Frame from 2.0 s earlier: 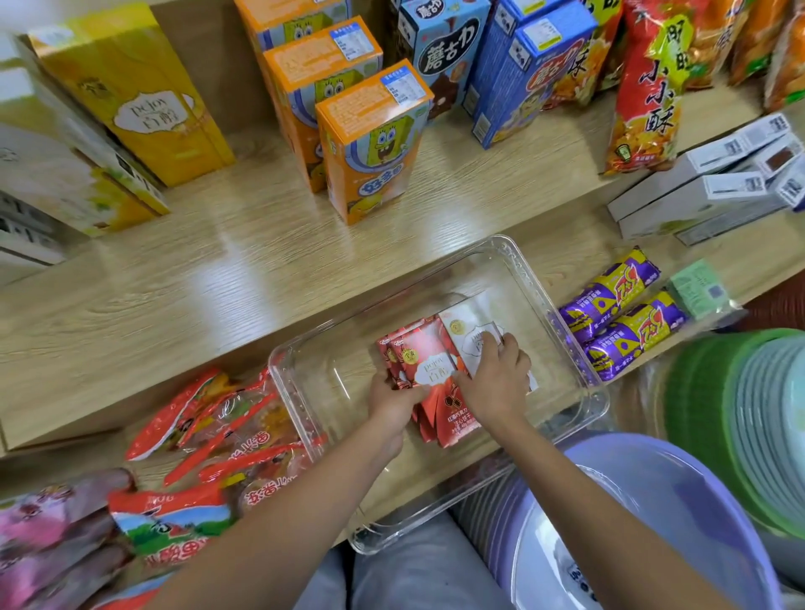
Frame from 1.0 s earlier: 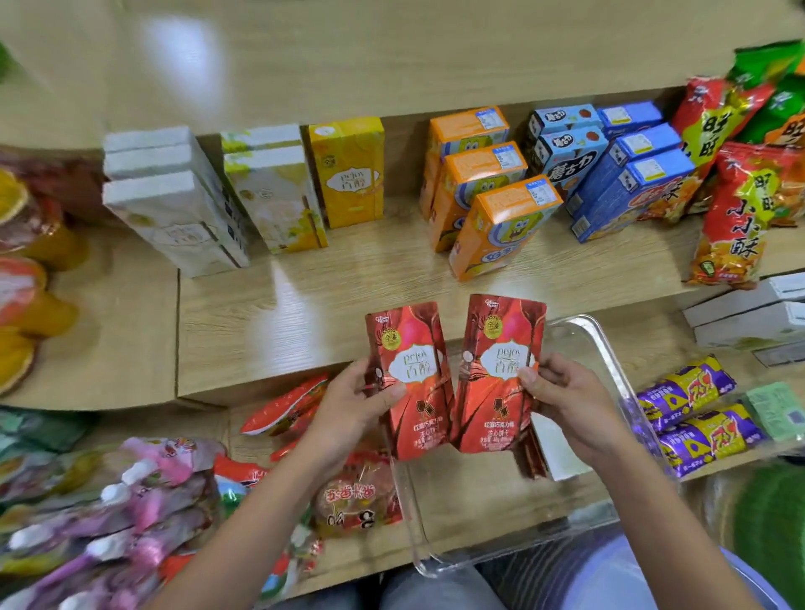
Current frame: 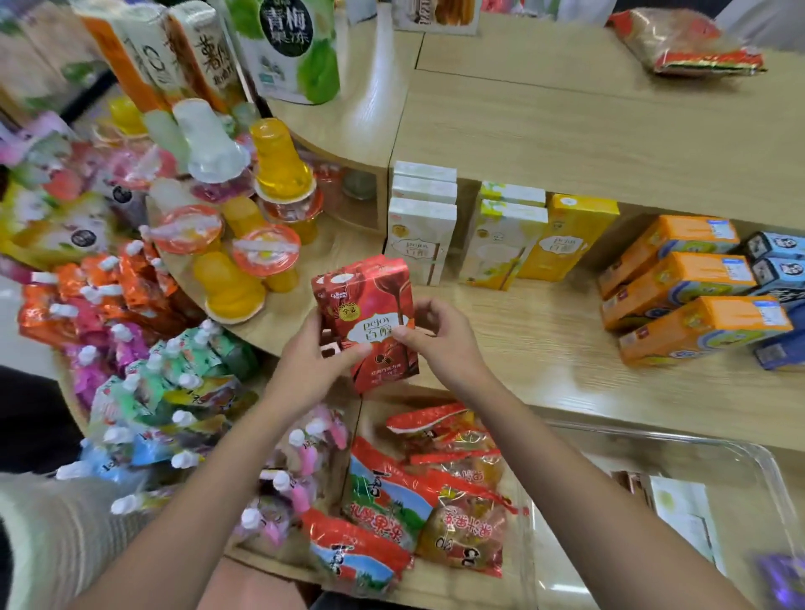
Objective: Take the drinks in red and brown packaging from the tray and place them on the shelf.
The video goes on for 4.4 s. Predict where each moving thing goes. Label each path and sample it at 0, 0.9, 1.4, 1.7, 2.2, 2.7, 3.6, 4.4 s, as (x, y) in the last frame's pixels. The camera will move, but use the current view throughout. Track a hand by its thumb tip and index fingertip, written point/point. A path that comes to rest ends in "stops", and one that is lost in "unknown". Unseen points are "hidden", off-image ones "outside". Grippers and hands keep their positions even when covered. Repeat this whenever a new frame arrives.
red Pejoy box: (371, 327) (349, 189) (356, 217) (363, 220) (358, 217) (359, 214) (349, 220) (349, 220)
red Pejoy box: (356, 302) (348, 145) (354, 171) (360, 169) stops
brown Pejoy box: (631, 491) (631, 491) (631, 491) (631, 491) (631, 491) (631, 491) (631, 491) (635, 513)
left hand: (374, 340)/(350, 303) (341, 189)/(323, 132) (348, 213)/(329, 165) (348, 215)/(326, 168) (334, 206)/(332, 168) (332, 191)/(316, 154) (586, 414)/(609, 413) (658, 565)/(633, 535)
right hand: (391, 329)/(398, 311) (362, 176)/(369, 129) (360, 201)/(373, 158) (363, 200)/(372, 157) (359, 193)/(372, 153) (358, 181)/(374, 138) (681, 419)/(682, 405) (679, 558)/(712, 558)

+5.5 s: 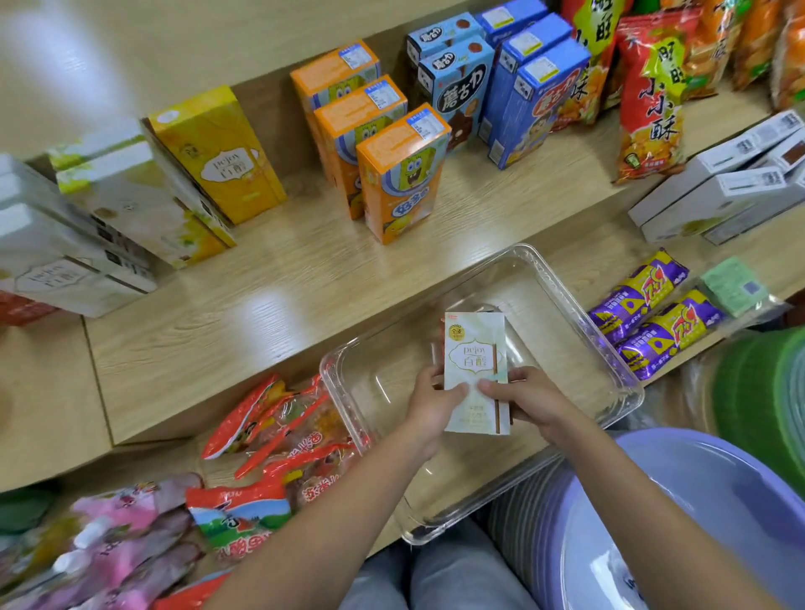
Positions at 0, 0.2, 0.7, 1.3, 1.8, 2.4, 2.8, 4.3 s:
brown Pejoy box: (444, 358) (435, 356) (316, 366) (194, 331) (270, 203) (253, 190) (246, 187) (244, 182)
white Pejoy box: (477, 372) (473, 375) (378, 360) (297, 304) (357, 275) (337, 298) (335, 299) (325, 287)
left hand: (468, 384)/(450, 369) (465, 396)/(436, 370) (305, 395)/(297, 373) (181, 365)/(152, 346) (254, 239)/(233, 218) (243, 218)/(216, 203) (236, 214)/(212, 205) (220, 208)/(203, 198)
right hand: (472, 387)/(487, 383) (475, 391)/(488, 376) (381, 379)/(379, 353) (305, 329)/(312, 298) (354, 299)/(375, 274) (344, 319)/(361, 290) (348, 323)/(359, 291) (339, 308)/(349, 279)

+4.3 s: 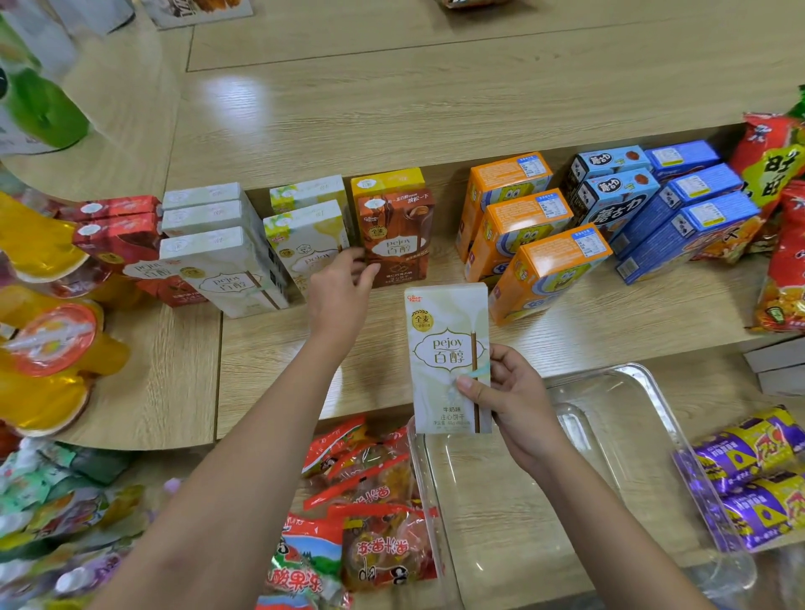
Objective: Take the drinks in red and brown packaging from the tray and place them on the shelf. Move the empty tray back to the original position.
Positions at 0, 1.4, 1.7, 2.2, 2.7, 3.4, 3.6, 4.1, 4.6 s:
white Pejoy box: (449, 358) (240, 298) (242, 290) (238, 293) (239, 302) stops
clear plastic tray: (576, 497) (576, 497) (576, 497) (576, 497) (576, 497) (576, 497) (576, 497) (561, 497) (615, 583)
left hand: (373, 260)/(358, 247) (216, 319)/(185, 285) (219, 312)/(188, 278) (206, 315)/(196, 292) (204, 337)/(185, 320) (448, 503)/(422, 460) (456, 510)/(416, 455) (449, 503)/(418, 466) (486, 528)/(478, 445)
right hand: (458, 383)/(468, 355) (264, 309)/(274, 283) (266, 303)/(273, 282) (263, 309)/(272, 292) (285, 319)/(298, 302) (600, 425)/(610, 410) (666, 457)/(700, 443) (683, 472)/(701, 484) outside

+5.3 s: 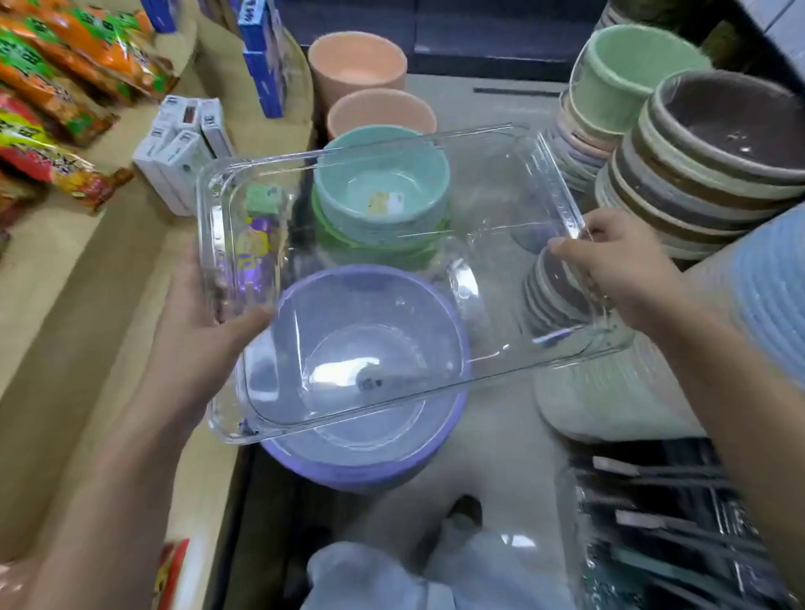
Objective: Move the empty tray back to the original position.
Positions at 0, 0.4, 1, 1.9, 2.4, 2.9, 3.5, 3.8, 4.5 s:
clear plastic tray: (402, 279) (605, 250) (608, 148) (596, 17) outside outside outside outside outside
left hand: (278, 316)/(253, 242) (476, 260)/(462, 196) (503, 150)/(500, 101) (526, 10)/outside outside outside outside outside outside
right hand: (546, 239)/(570, 242) (732, 227)/(755, 230) (713, 143)/(718, 153) (668, 21)/(671, 23) outside outside outside outside outside

